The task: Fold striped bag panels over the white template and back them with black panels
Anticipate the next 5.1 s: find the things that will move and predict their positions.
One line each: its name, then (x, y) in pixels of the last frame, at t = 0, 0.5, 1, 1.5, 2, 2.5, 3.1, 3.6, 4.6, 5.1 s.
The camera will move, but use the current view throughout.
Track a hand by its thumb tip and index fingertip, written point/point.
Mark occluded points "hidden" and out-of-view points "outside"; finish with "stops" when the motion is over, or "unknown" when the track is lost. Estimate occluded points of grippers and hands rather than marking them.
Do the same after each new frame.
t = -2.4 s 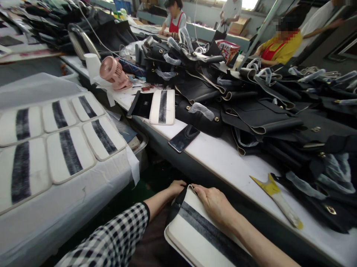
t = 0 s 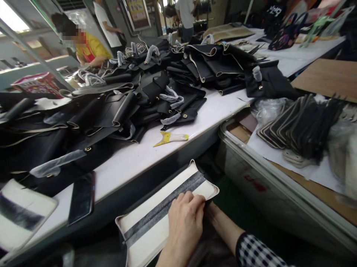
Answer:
left hand: (200, 202)/(204, 205) (202, 199)/(202, 206) (203, 199)/(202, 204) (193, 215)/(193, 211) (179, 222)/(180, 228) (163, 240)/(165, 244) (167, 253)/(163, 245) (169, 254)/(164, 244) (175, 234)/(178, 234) (177, 223)/(177, 230)

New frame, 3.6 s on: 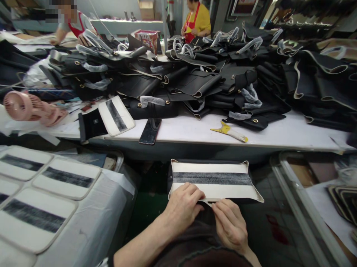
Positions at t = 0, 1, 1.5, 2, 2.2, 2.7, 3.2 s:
left hand: (201, 209)/(203, 200) (212, 201)/(214, 202) (217, 195)/(215, 200) (211, 197)/(213, 198) (201, 196)/(200, 201) (190, 194)/(188, 197) (177, 196)/(177, 197)
right hand: (217, 210)/(212, 207) (234, 206)/(236, 196) (230, 211)/(234, 198) (220, 211)/(226, 197) (214, 210)/(221, 197) (198, 211)/(203, 196) (186, 210)/(188, 196)

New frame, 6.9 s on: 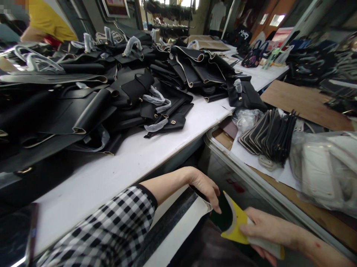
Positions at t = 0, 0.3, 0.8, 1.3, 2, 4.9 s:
black bag with white striped base panel: (167, 226) (167, 225) (170, 222) (163, 229) (150, 244) (169, 221)
yellow scraper tool with taped handle: (245, 230) (231, 224) (221, 221) (210, 222) (201, 236) (189, 168)
left hand: (222, 213)/(222, 202) (207, 213)/(222, 193) (206, 211)/(222, 195) unknown
right hand: (238, 224)/(252, 247) (220, 211)/(225, 227) (213, 209)/(216, 227) (206, 207)/(211, 233) (198, 210)/(193, 248) (176, 166)/(187, 167)

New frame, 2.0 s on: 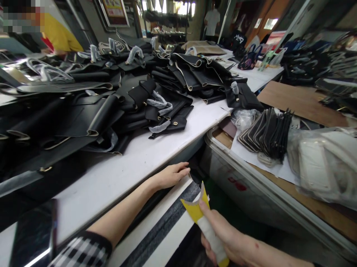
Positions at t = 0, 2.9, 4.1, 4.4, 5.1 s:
black bag with white striped base panel: (159, 231) (175, 212) (172, 224) (168, 228) (167, 224)
yellow scraper tool with taped handle: (204, 221) (194, 166) (200, 180) (199, 183) (197, 171)
left hand: (190, 170)/(190, 164) (191, 174)/(186, 162) (193, 178)/(189, 180) (181, 168)/(186, 175) (184, 176)/(185, 175)
right hand: (201, 201)/(198, 235) (179, 163)/(189, 164) (183, 170)/(191, 173) (185, 171)/(193, 177) (181, 163)/(192, 169)

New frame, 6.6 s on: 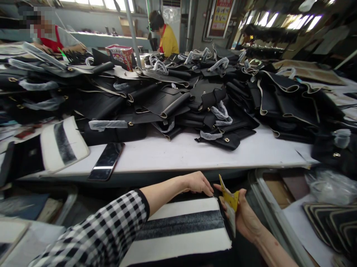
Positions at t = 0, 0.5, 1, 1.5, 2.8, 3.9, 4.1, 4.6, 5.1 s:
black bag with white striped base panel: (176, 225) (178, 227) (182, 227) (160, 229) (143, 230) (142, 228) (141, 232) (137, 240) (146, 231)
yellow scraper tool with taped handle: (231, 204) (227, 200) (221, 194) (159, 201) (131, 195) (135, 199) (135, 201) (141, 213) (154, 204)
left hand: (214, 197)/(215, 194) (213, 198)/(216, 196) (203, 194)/(202, 182) (141, 199)/(144, 208) (112, 201)/(122, 199) (121, 219)/(121, 222) (120, 220)/(122, 220) (102, 213)/(122, 221) (110, 205)/(130, 197)
right hand: (240, 189)/(218, 188) (219, 194)/(212, 191) (214, 200)/(213, 183) (141, 190)/(156, 192) (102, 214)/(122, 199) (105, 211)/(127, 199) (106, 212)/(129, 200) (116, 208)/(134, 207) (141, 194)/(140, 193)

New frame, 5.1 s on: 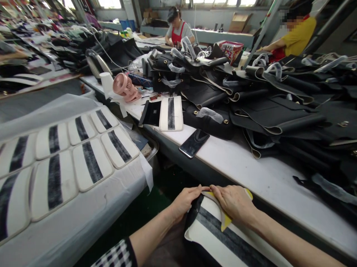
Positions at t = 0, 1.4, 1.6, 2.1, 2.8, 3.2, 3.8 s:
black bag with white striped base panel: (231, 239) hidden hidden hidden outside outside outside
yellow scraper tool with taped handle: (226, 212) (178, 262) (180, 258) (181, 257) (182, 257) (190, 258) (196, 258)
right hand: (217, 193)/(212, 189) (176, 239)/(168, 238) (180, 236)/(171, 234) unknown

